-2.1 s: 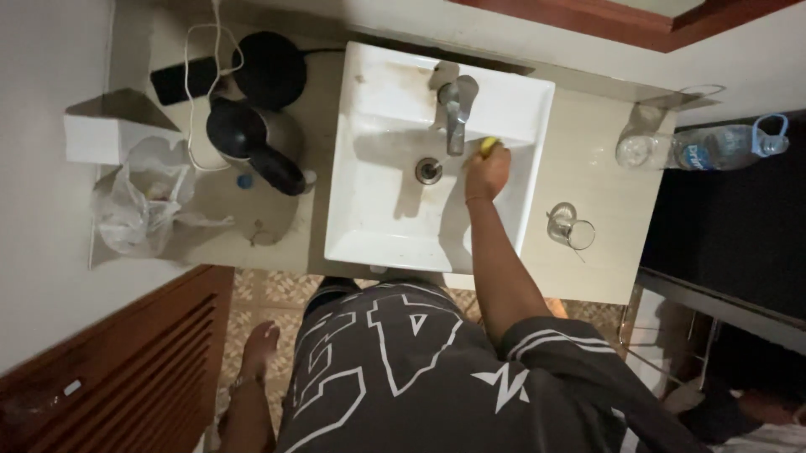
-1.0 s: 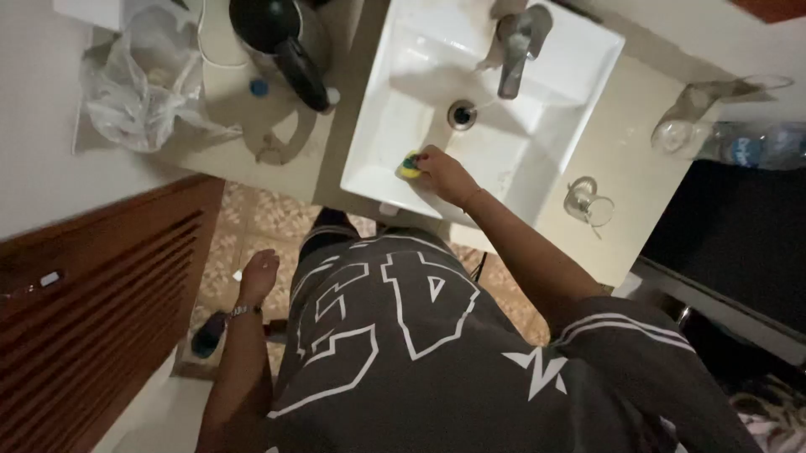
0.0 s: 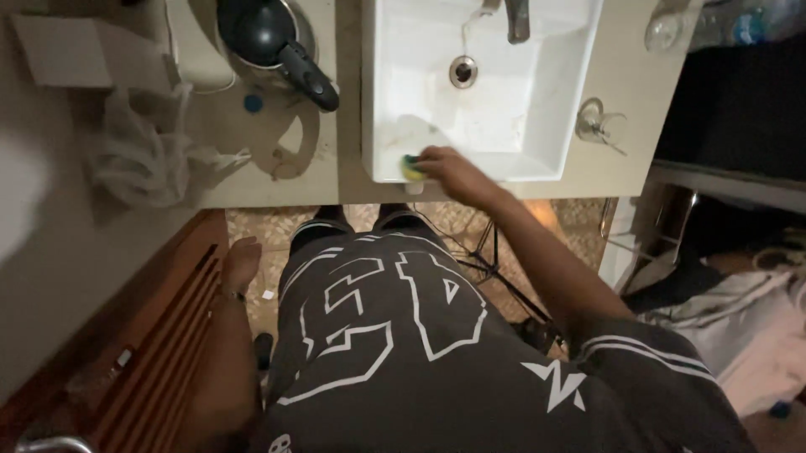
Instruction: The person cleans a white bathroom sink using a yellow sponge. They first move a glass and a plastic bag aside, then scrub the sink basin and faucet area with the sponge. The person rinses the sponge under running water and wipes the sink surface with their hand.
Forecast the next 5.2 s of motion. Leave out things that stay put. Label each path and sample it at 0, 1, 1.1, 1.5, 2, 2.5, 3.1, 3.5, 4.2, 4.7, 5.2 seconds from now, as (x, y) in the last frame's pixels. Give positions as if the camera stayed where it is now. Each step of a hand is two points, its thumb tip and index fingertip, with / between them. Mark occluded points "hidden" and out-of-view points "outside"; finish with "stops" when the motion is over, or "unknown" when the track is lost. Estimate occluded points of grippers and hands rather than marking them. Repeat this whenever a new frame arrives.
yellow and green sponge: (413, 167) (448, 171) (461, 169) (489, 160) (494, 163) (511, 60) (470, 107) (483, 109) (467, 150) (473, 148) (508, 47)
left hand: (260, 243)/(256, 238) (277, 241)/(274, 235) (277, 240)/(275, 232) (271, 230)/(271, 220) (264, 255)/(268, 249) (286, 270)/(280, 266) (284, 259)/(277, 255) (274, 241)/(268, 232) (348, 198)/(290, 134) (358, 187)/(298, 124) (355, 192)/(296, 125)
right hand: (423, 170)/(414, 168) (469, 173)/(450, 166) (484, 169)/(466, 162) (503, 165)/(494, 162) (510, 173)/(510, 170) (508, 73)/(510, 56) (482, 110)/(487, 112) (489, 117)/(494, 116) (482, 162)/(480, 161) (485, 158)/(486, 155) (518, 49)/(517, 37)

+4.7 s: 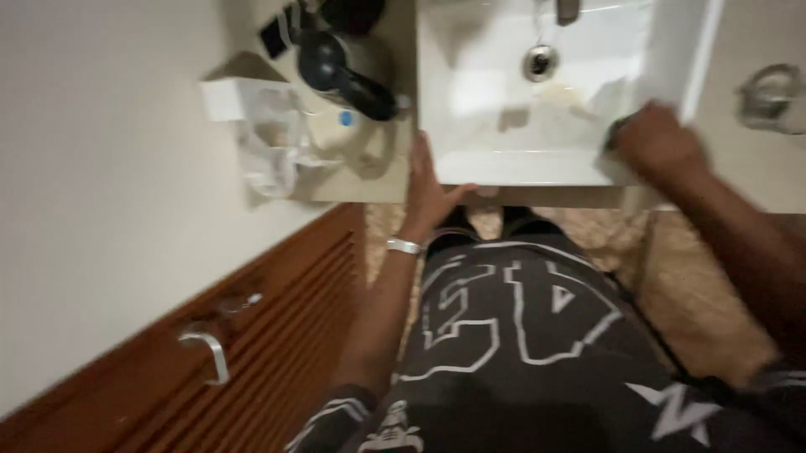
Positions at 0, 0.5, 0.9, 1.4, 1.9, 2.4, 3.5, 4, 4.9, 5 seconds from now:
yellow and green sponge: (616, 135) (662, 6) (606, 97) (576, 104) (561, 104) (559, 103) outside outside outside outside
left hand: (477, 186)/(421, 132) (475, 191)/(419, 133) (481, 195)/(425, 134) (473, 200)/(431, 138) (436, 185)/(424, 137) (433, 182)/(424, 136) (443, 205)/(413, 140) (435, 203)/(410, 139) (429, 194)/(420, 140) (429, 193)/(417, 137)
right hand: (633, 144)/(635, 140) (677, 5)/outside (623, 90)/(624, 92) (588, 100)/(592, 101) (571, 99)/(575, 102) (560, 108)/(561, 111) outside outside outside outside

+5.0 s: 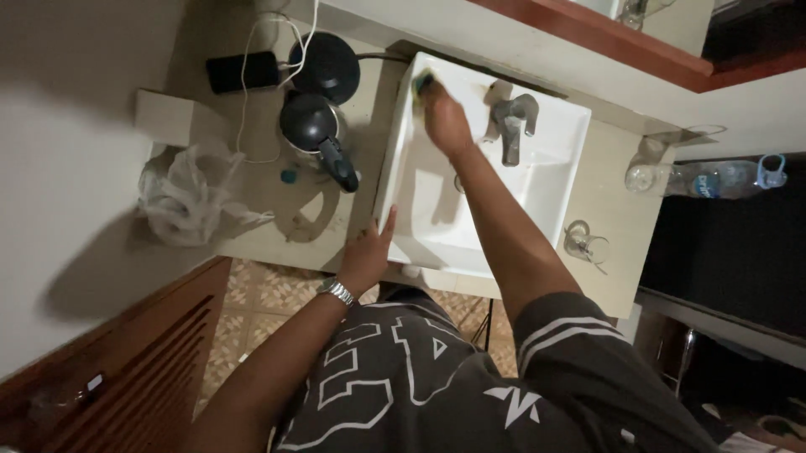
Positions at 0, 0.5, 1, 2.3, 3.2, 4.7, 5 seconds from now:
yellow and green sponge: (423, 86) (424, 96) (409, 159) (408, 196) (431, 147) (394, 205) (400, 237)
left hand: (387, 255)/(394, 207) (379, 246)/(391, 203) (389, 252)/(384, 202) (393, 256)/(386, 203) (396, 260)/(386, 203) (405, 239)/(378, 198) (405, 235)/(382, 198)
right hand: (433, 104)/(428, 94) (425, 119)/(418, 106) (408, 177)/(401, 165) (405, 200)/(408, 202) (437, 153)/(436, 147) (400, 213)/(399, 210) (406, 240)/(401, 238)

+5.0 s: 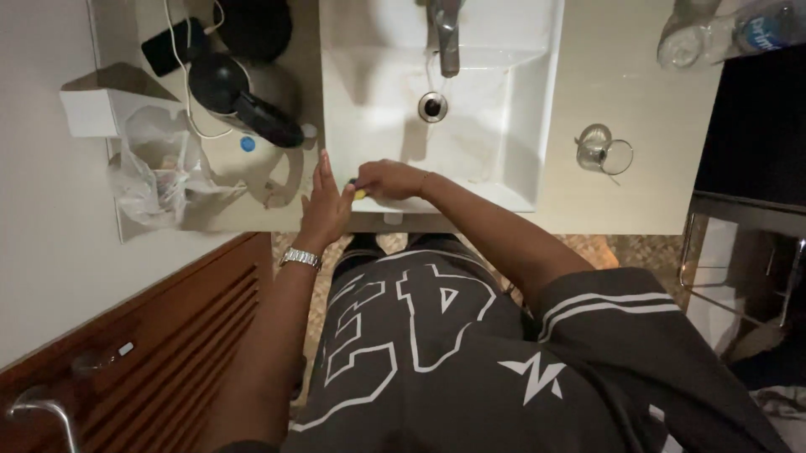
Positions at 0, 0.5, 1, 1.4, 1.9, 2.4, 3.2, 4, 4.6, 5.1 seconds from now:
yellow and green sponge: (358, 190) (453, 200) (516, 25) (485, 18) (536, 33) (390, 114) (337, 24) (332, 63) (340, 185) (454, 176)
left hand: (355, 186)/(322, 152) (352, 180)/(325, 153) (349, 183)/(319, 155) (347, 186)/(316, 157) (350, 190)/(314, 158) (349, 190)/(309, 156) (341, 202)/(300, 159) (339, 202)/(298, 154) (343, 208)/(300, 156) (361, 196)/(321, 155)
right hand: (364, 191)/(361, 190) (463, 202)/(455, 202) (514, 48)/(513, 40) (479, 40)/(477, 24) (531, 49)/(527, 52) (399, 122)/(400, 118) (345, 39)/(341, 36) (339, 84)/(336, 83) (352, 189)/(351, 185) (465, 190)/(460, 181)

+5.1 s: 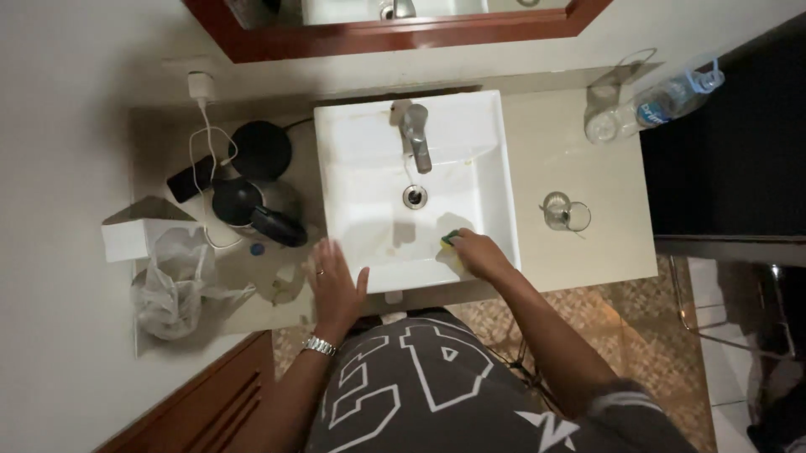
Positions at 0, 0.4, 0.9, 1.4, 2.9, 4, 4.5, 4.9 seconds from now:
yellow and green sponge: (450, 242) (484, 229) (484, 230) (483, 227) (481, 222) (479, 223) (481, 222) (486, 221)
left hand: (369, 270)/(331, 240) (416, 174)/(429, 178) (415, 174)/(427, 173) (388, 120)/(384, 107) (373, 127)/(357, 96) (421, 187)/(424, 171) (432, 159)/(438, 161) (395, 140)/(389, 103)
right hand: (462, 252)/(456, 245) (487, 247)/(483, 228) (490, 249)/(485, 228) (489, 246)/(483, 227) (485, 241)/(481, 221) stops

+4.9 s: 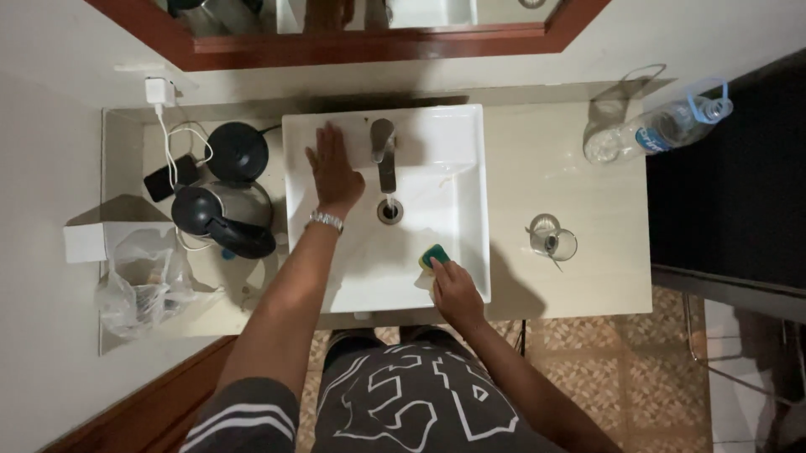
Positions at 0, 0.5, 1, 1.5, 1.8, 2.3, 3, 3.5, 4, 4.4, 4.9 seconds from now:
yellow and green sponge: (435, 259) (443, 261) (446, 256) (447, 256) (436, 254) (364, 253) (305, 263) (299, 265) (259, 280) (263, 284) (268, 284)
left hand: (348, 168)/(340, 131) (343, 126)/(346, 124) (432, 129)/(424, 128) (460, 164)/(433, 131) (441, 259)/(445, 241) (359, 275)/(352, 261) (301, 283)/(293, 272) (293, 284)/(288, 274) (254, 302)/(246, 292) (257, 304)/(249, 293) (262, 306)/(254, 294)
right hand: (434, 281)/(432, 259) (443, 283)/(441, 261) (444, 280)/(444, 256) (445, 281)/(445, 258) (442, 276)/(437, 264) (418, 157)/(431, 132) (381, 226)/(386, 196) (384, 187)/(371, 189) (369, 203)/(354, 211) (352, 215)/(344, 224) (334, 265)/(317, 251)

